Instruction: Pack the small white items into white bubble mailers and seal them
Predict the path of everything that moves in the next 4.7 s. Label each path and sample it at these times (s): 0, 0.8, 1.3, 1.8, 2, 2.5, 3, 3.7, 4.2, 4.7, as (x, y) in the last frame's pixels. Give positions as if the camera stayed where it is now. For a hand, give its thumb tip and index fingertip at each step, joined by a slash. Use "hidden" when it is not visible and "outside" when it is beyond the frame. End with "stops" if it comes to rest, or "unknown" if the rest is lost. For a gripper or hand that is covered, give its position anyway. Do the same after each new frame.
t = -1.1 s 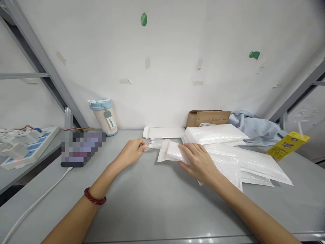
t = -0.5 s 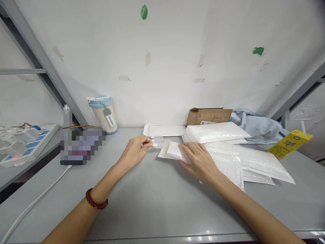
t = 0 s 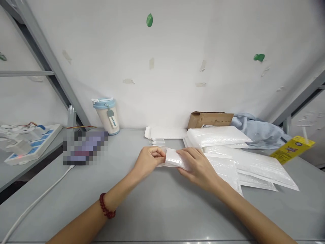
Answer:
white bubble mailer: (199, 167) (204, 162) (205, 160) (203, 162) (201, 167) (201, 167) (194, 162) (197, 165) (201, 163) (205, 160)
small white item: (159, 144) (156, 145) (150, 143) (157, 153) hidden hidden hidden hidden hidden hidden
left hand: (167, 159)/(166, 158) (147, 144)/(149, 143) (149, 142)/(148, 145) (156, 150)/(155, 153) (165, 154)/(165, 156) (166, 161)/(169, 162) (162, 158)/(157, 155) (163, 156)/(167, 156) (159, 145)/(158, 143) (167, 159)/(175, 148)
right hand: (181, 165)/(176, 153) (184, 160)/(181, 148) (185, 158)/(182, 146) (184, 160)/(180, 148) (182, 163)/(178, 154) (182, 166)/(176, 155) (184, 164)/(174, 157) (182, 167)/(167, 154) (185, 165)/(174, 155) (193, 160)/(179, 151)

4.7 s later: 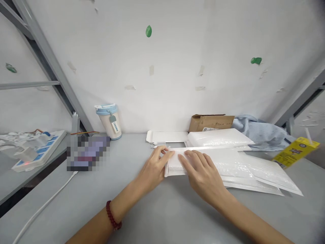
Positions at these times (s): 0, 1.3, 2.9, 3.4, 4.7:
white bubble mailer: (206, 165) (216, 135) (225, 135) (229, 135) (223, 136)
white bubble mailer: (168, 137) (168, 137) (168, 137) (173, 138) (164, 148)
left hand: (168, 165)/(176, 154) (197, 138)/(194, 144) unknown
right hand: (194, 166)/(180, 157) (200, 147)/(207, 130) (206, 140)/(210, 131) (208, 141)/(210, 131) (183, 163)/(178, 147)

